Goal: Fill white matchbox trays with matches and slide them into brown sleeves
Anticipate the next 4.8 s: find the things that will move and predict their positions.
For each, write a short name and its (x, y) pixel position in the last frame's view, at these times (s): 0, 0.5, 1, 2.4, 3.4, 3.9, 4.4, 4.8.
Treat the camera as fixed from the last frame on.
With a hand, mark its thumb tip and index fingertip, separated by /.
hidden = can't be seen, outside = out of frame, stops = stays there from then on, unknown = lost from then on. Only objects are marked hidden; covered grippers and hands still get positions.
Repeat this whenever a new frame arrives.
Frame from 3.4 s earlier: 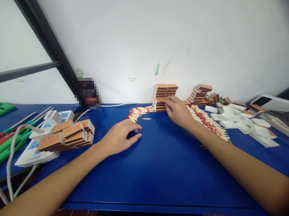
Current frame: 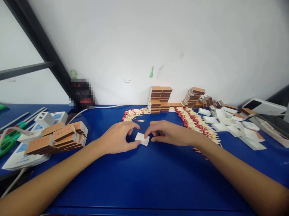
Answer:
red-tipped match: (141, 121) (140, 123) (143, 135) hidden hidden hidden hidden hidden
red-tipped match: hidden hidden hidden hidden hidden hidden (155, 122) (146, 132)
left hand: (139, 142)/(140, 130) (141, 145)/(139, 137) (139, 141)/(137, 133) (132, 123)/(130, 110) (144, 145)/(139, 131) (141, 146)/(139, 134) (140, 144)/(139, 137) (140, 142)/(139, 135)
right hand: (153, 138)/(147, 139) (145, 122)/(146, 124) (150, 132)/(150, 135) (144, 141)/(147, 136) (157, 118)/(150, 117) (154, 118)/(151, 118) (156, 120)/(158, 123) (148, 130)/(150, 132)

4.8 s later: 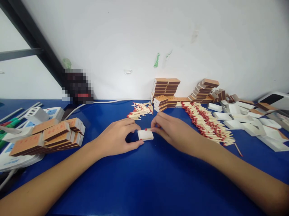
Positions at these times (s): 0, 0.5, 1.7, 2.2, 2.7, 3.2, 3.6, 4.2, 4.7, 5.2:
red-tipped match: hidden hidden (158, 120) (145, 133) (147, 136) hidden hidden hidden hidden hidden
red-tipped match: hidden hidden hidden hidden hidden hidden hidden (153, 116) (155, 120) (145, 132)
right hand: (152, 128)/(153, 130) (163, 114)/(160, 115) (158, 118)/(161, 120) (148, 130)/(149, 132) (149, 134)/(152, 137) (161, 114)/(158, 116) (158, 113)/(153, 109) (156, 115)/(151, 114) (157, 119)/(160, 122) (149, 132)/(149, 135)

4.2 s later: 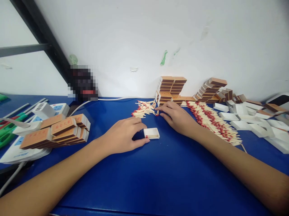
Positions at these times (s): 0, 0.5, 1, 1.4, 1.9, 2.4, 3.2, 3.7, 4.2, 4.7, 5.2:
red-tipped match: (158, 114) (160, 119) (150, 130) hidden hidden hidden hidden hidden hidden hidden hidden
red-tipped match: hidden hidden hidden (161, 120) (149, 131) hidden hidden hidden hidden hidden hidden
red-tipped match: hidden hidden hidden hidden hidden hidden (148, 122) (154, 124) (155, 125) (154, 124) hidden
left hand: (148, 139)/(146, 131) (148, 139)/(147, 131) (148, 138)/(145, 131) (148, 138)/(147, 130) (148, 138)/(144, 132) (133, 119)/(130, 118) (142, 120)/(140, 122) (150, 141)/(146, 131) (148, 141)/(146, 133) (147, 139)/(144, 132) (147, 143)/(144, 137)
right hand: (161, 114)/(156, 112) (162, 118)/(165, 120) (154, 130)/(155, 133) (164, 119)/(165, 121) (151, 129)/(153, 132) (158, 117)/(158, 119) (151, 122)/(153, 124) (157, 123)/(160, 126) (159, 124)/(162, 126) (158, 125)/(162, 129) (149, 127)/(152, 127)

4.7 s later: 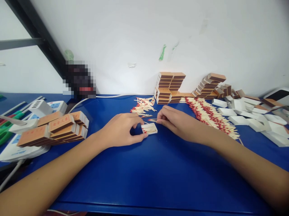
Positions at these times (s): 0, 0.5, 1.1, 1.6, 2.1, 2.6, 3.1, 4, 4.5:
white matchbox tray: (149, 128) (149, 134) (149, 133) (148, 130) stops
right hand: (157, 121)/(161, 125) (148, 124)/(151, 124) (156, 118)/(158, 121) (152, 117)/(152, 118) (154, 119)/(156, 121) (148, 118)/(148, 118) (154, 121)/(156, 123) (160, 112)/(161, 115) (155, 110)/(157, 113)

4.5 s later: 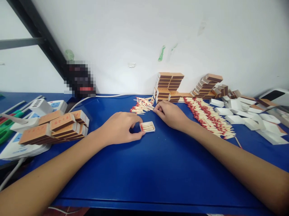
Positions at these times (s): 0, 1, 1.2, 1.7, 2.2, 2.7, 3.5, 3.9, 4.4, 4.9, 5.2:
red-tipped match: hidden hidden hidden hidden hidden hidden hidden hidden (149, 115) (150, 114) (145, 125)
right hand: (154, 110)/(156, 112) (146, 117)/(143, 116) (146, 117)/(145, 118) (146, 116)/(143, 115) (151, 115)/(152, 116) (153, 109)/(153, 111) (154, 111)/(155, 113) (153, 112)/(154, 114) (153, 114)/(155, 117) (154, 113)/(156, 115) (149, 124)/(150, 126)

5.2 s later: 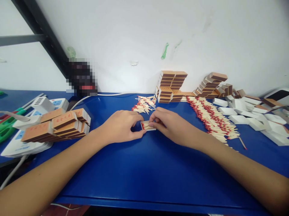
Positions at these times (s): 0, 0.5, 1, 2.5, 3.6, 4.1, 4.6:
right hand: (151, 122)/(152, 125) (154, 110)/(157, 112) (152, 110)/(154, 113) (149, 113)/(151, 116) (160, 117)/(161, 118) (159, 114)/(161, 116) (155, 118)/(155, 121)

